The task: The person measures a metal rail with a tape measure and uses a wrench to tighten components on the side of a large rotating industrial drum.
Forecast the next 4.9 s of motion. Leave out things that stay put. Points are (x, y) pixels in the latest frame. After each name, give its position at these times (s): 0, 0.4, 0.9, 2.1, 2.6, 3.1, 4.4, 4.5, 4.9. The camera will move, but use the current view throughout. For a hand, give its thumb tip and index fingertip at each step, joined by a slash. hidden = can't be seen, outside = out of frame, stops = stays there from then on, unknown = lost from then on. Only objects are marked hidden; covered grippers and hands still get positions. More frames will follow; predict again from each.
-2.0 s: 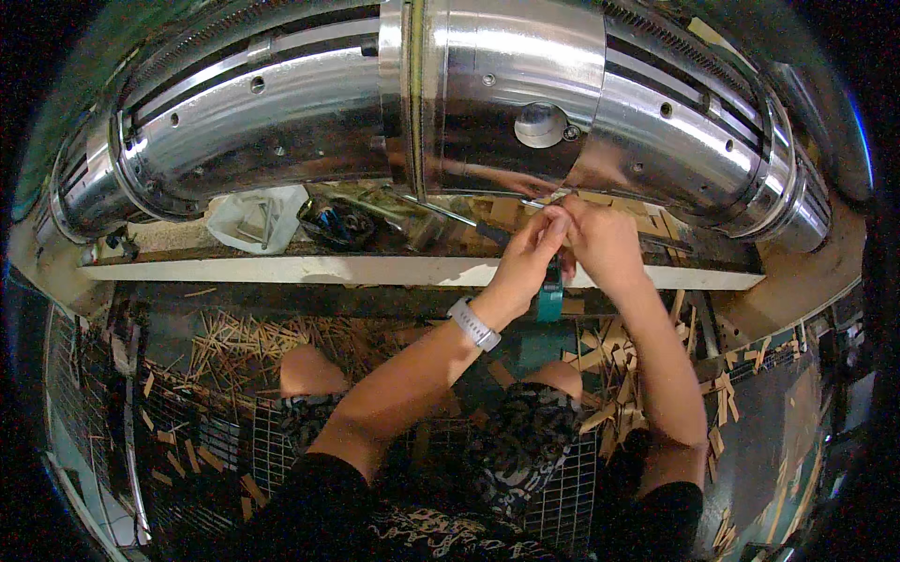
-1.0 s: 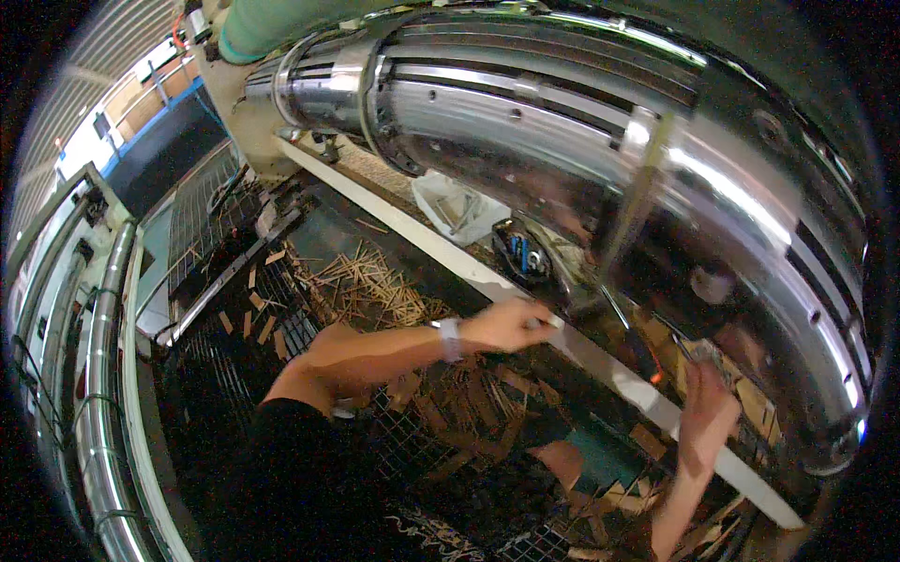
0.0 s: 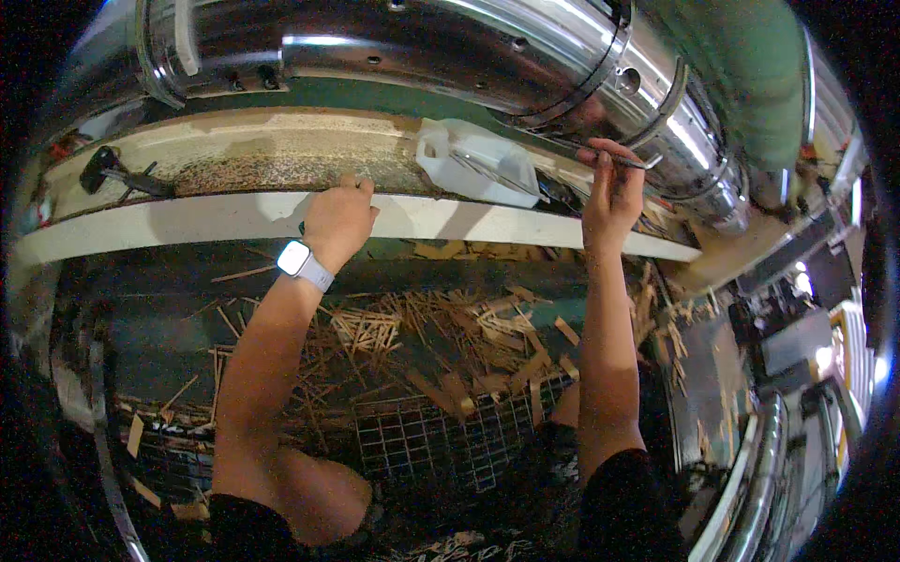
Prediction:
silver L-shaped hex wrench: (607, 155) (618, 155) (602, 153) (608, 168) (578, 154) (601, 145) (629, 151) (629, 151) (555, 163)
teal and black tape measure: (302, 228) (300, 225) hidden (597, 192) (585, 185) (571, 177) hidden hidden hidden
left hand: (375, 211)/(362, 190) (369, 214)/(361, 193) (410, 192)/(400, 163) (627, 174)/(626, 165) (590, 172)/(607, 152) (631, 139)/(603, 154) (628, 175)/(617, 143) (631, 177)/(621, 143) (387, 199)/(371, 175)
right hand: (607, 155)/(605, 146) (599, 146)/(598, 143) (581, 131)/(594, 132) (556, 165)/(556, 150) (565, 151)/(570, 139) (577, 156)/(573, 142) (563, 163)/(571, 151) (565, 163)/(573, 151) (566, 181)/(555, 190)

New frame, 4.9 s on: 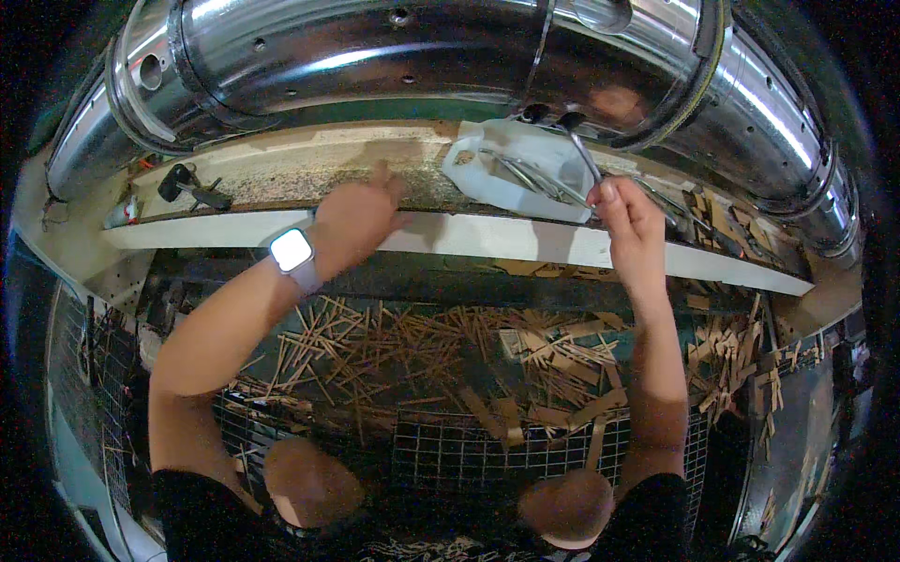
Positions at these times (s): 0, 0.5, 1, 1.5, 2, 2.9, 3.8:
silver L-shaped hex wrench: (589, 164) (586, 163) (597, 158) (553, 155) (585, 156) (597, 167) (612, 120)
teal and black tape measure: hidden (302, 220) (303, 227) (310, 231) (309, 232) (312, 239) hidden
left hand: (403, 215)/(387, 190) (387, 219)/(369, 199) (388, 217)/(369, 205) (389, 215)/(372, 194) (387, 225)/(375, 191) (387, 222)/(376, 193) (407, 216)/(391, 209)
right hand: (603, 188)/(595, 202) (603, 176)/(610, 201) (610, 171)/(601, 210) (558, 163)/(520, 188) (598, 167)/(590, 208) (608, 174)/(603, 213) (581, 115)/(581, 100)

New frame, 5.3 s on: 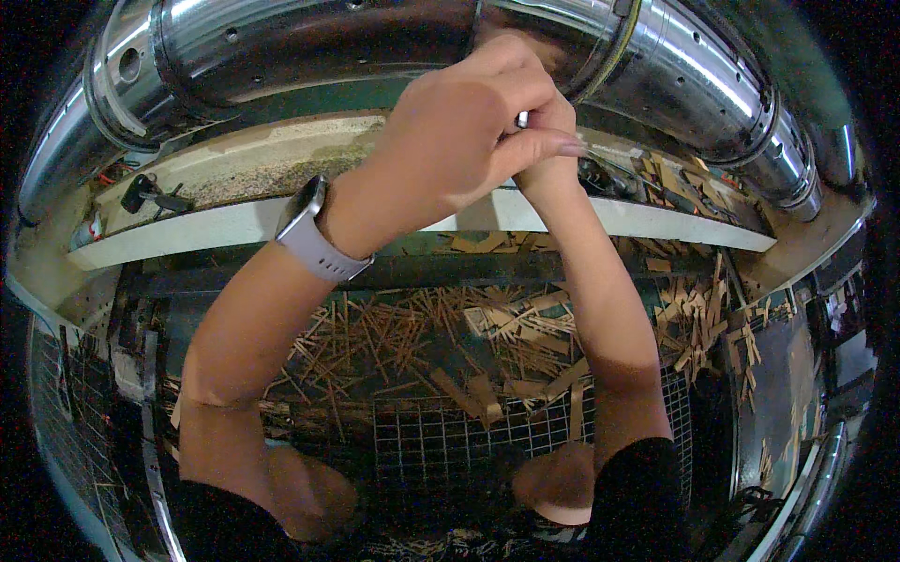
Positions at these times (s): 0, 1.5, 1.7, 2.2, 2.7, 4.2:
silver L-shaped hex wrench: (523, 119) (537, 96) (537, 100) (514, 122) (495, 126) (481, 128)
left hand: (534, 141)/(539, 116) (365, 177)/(371, 142) (306, 205)/(297, 184) (281, 210)/(263, 207) stops
right hand: (488, 107)/(486, 82) (492, 99)/(483, 80) (494, 111)/(498, 110) (524, 137)/(529, 151) (512, 145)/(527, 153) (486, 145)/(490, 176)

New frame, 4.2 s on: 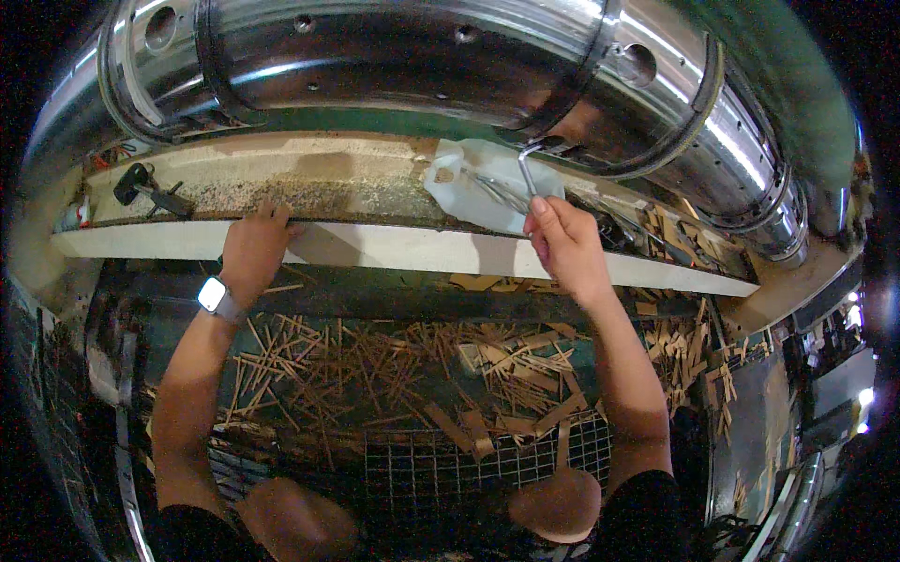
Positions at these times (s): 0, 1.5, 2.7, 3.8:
silver L-shaped hex wrench: (530, 183) (554, 176) (557, 168) (554, 167)
left hand: (294, 228)/(278, 221) (296, 228)/(281, 217) (298, 236)/(279, 222) (584, 222)/(577, 214)
right hand: (534, 202)/(531, 232) (557, 191)/(541, 223) (564, 184)/(553, 204) (563, 183)/(563, 209)

